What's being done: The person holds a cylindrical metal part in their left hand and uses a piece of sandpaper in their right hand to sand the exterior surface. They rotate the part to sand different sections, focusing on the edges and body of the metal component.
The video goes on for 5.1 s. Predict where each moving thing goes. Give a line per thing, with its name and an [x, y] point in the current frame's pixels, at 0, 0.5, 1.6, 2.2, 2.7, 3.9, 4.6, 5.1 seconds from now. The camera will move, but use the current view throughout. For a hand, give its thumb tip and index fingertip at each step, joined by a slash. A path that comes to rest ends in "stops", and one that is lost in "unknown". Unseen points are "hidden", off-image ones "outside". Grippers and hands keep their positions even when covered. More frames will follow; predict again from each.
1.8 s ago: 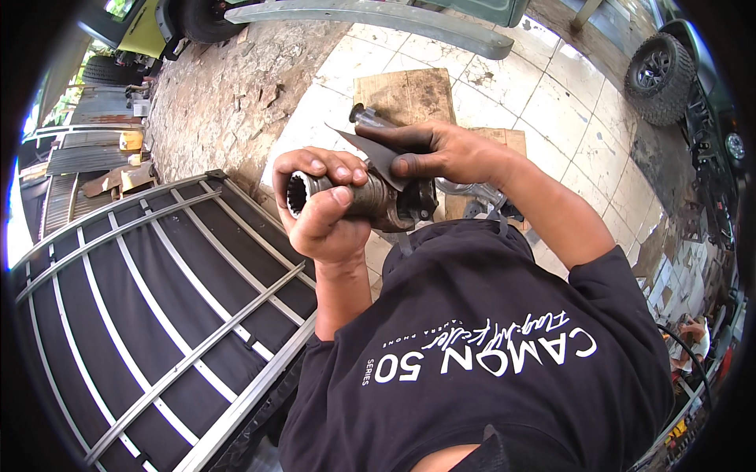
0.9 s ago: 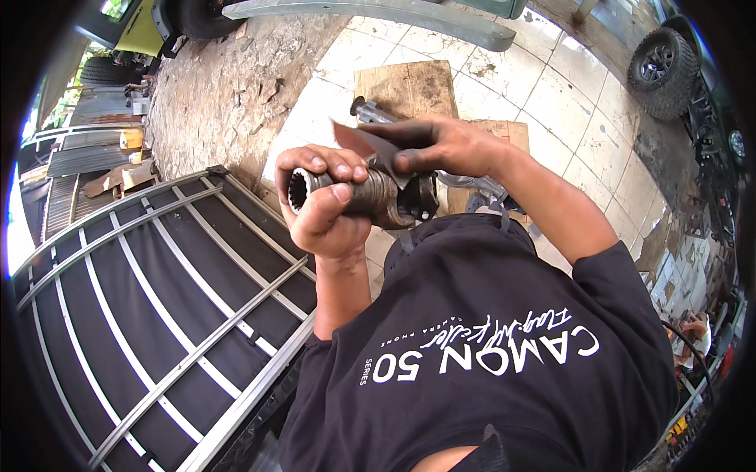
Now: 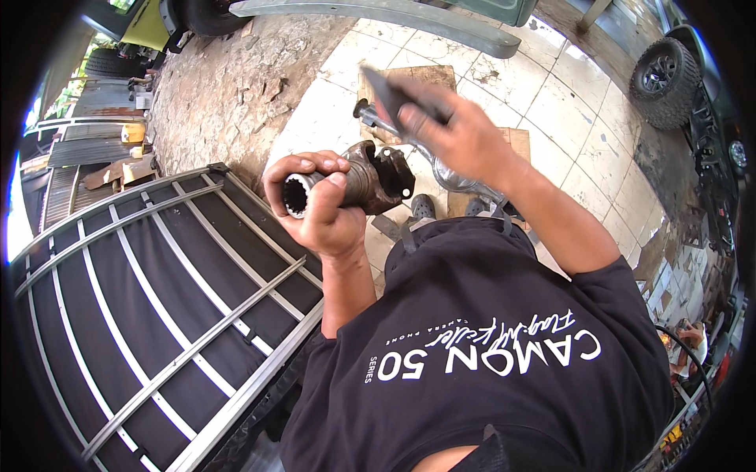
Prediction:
splined metal driveshaft yoke: [352, 185] [350, 186] [332, 191] [337, 186] [342, 189] [340, 199] [336, 202] [347, 196]
piece of sandpaper: [396, 98] [391, 136] [343, 129] [379, 137] [386, 141] [382, 146] [382, 160] [383, 143]
right hand: [401, 119]/[390, 79] [397, 159]/[378, 127] [368, 143]/[360, 157] [363, 195]/[364, 146] [388, 217]/[366, 149] [404, 207]/[361, 151] [412, 221]/[360, 168] [396, 203]/[364, 146]

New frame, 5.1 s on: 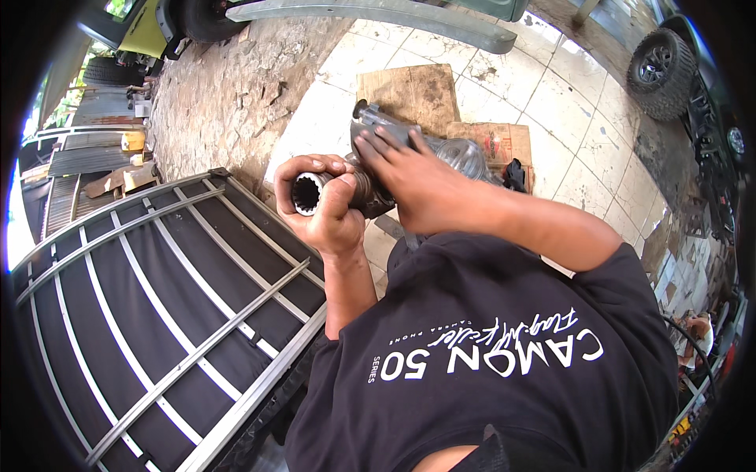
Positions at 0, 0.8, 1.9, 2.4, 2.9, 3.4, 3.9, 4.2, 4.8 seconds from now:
splined metal driveshaft yoke: [351, 186] [331, 182] [337, 182] [328, 183] [341, 181] [343, 177] [344, 175] [350, 180] [349, 184]
piece of sandpaper: [385, 136] [375, 133] [374, 150] [366, 157] [383, 165] [384, 151] [380, 137] [390, 152] [361, 140]
left hand: [339, 182]/[319, 162] [309, 162]/[283, 155] [316, 168]/[296, 155] [308, 164]/[279, 156] [319, 169]/[294, 157] [324, 166]/[301, 152] [334, 167]/[314, 153] [335, 170]/[316, 154] [324, 179]/[305, 159]
right hand: [400, 195]/[366, 140] [400, 204]/[359, 147] [383, 207]/[365, 162] [371, 235]/[354, 161] [383, 239]/[372, 171] [379, 227]/[372, 159] [365, 194]/[364, 140] [386, 211]/[372, 160] [364, 145]/[365, 147]

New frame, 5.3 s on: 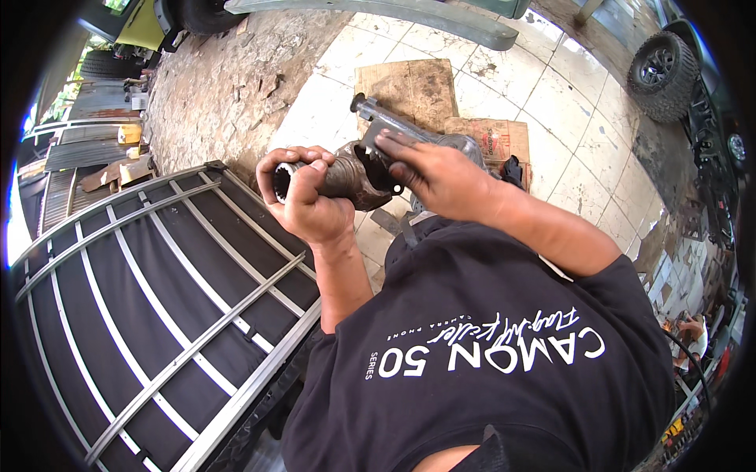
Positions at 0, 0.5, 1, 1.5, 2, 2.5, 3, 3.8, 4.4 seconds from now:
splined metal driveshaft yoke: [340, 177] [346, 181] [346, 179] [354, 181] [357, 183] [359, 189] [358, 191] [372, 189] [376, 185]
piece of sandpaper: [390, 137] [399, 148] [394, 145] [396, 144] [386, 143] [387, 156] [398, 160] [422, 147] [420, 146]
left hand: [310, 169]/[288, 153] [328, 167]/[307, 155] [328, 164]/[307, 153] [344, 167]/[325, 154] [337, 170]/[320, 157] [346, 176]/[326, 165] [349, 174]/[329, 162] [373, 168]/[357, 155] [379, 165]/[363, 153]
right hand: [396, 175]/[383, 148] [416, 202]/[395, 178] [405, 197]/[387, 172] [406, 189]/[391, 167] [398, 165]/[390, 151] [396, 165]/[383, 152] [411, 198]/[398, 162] [435, 185]/[427, 173] [425, 181]/[418, 164]

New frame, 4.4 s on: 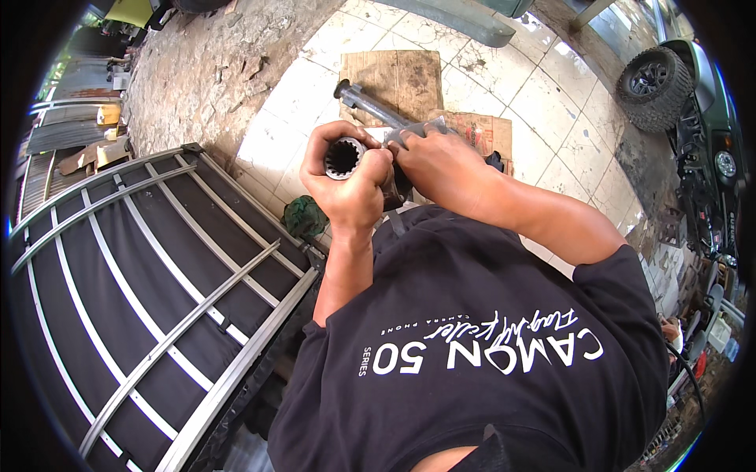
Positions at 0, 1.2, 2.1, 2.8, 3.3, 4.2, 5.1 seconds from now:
splined metal driveshaft yoke: [372, 170] [367, 186] [371, 191] [386, 187] [392, 175] [374, 165] [372, 166]
piece of sandpaper: [413, 133] [407, 152] [407, 159] [415, 150] [436, 147] [401, 126] [408, 145]
left hand: [376, 149]/[360, 135] [351, 172]/[334, 151] [363, 177]/[347, 158] [393, 173]/[378, 159] [388, 156]/[373, 141] [386, 147]/[369, 131] [368, 142]/[349, 128]
right hand: [417, 169]/[410, 151] [422, 187]/[402, 161] [430, 191]/[408, 163] [436, 188]/[414, 158] [456, 186]/[419, 151] [434, 163]/[405, 130] [446, 176]/[415, 145]

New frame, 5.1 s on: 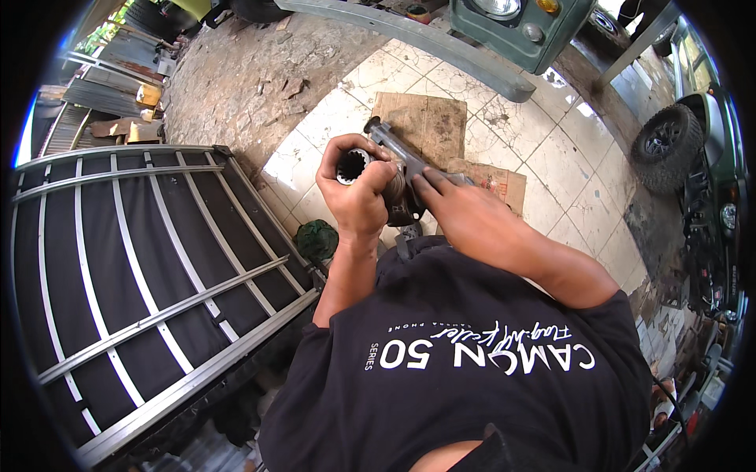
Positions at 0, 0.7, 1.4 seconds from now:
left hand: [384, 165]/[371, 151] [377, 173]/[367, 154] [365, 183]/[349, 159]

